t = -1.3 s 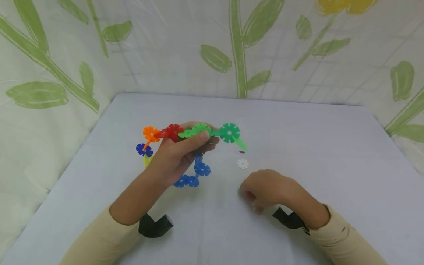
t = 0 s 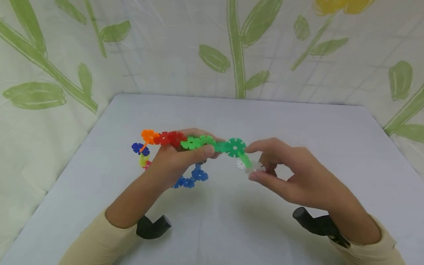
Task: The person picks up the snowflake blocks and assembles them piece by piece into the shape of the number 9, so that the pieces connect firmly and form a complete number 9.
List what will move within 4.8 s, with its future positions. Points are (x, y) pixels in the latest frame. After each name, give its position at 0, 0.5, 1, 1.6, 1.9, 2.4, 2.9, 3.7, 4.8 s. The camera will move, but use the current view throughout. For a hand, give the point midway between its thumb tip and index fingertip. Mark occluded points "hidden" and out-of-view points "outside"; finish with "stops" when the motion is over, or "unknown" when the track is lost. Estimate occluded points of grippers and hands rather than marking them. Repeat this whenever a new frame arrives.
multicolored snowflake block chain: hidden (184, 145) (177, 138) (176, 137) (175, 137) (164, 132) (173, 138) (177, 143) (164, 141)
translucent snowflake block: hidden (251, 173) (246, 162) (246, 160) (245, 160) (237, 159) (242, 169) (243, 182) (237, 178)
white snowflake block: (241, 165) (241, 165) (242, 167) (242, 170) (242, 171) (250, 184) (249, 188) (249, 200) (242, 193)

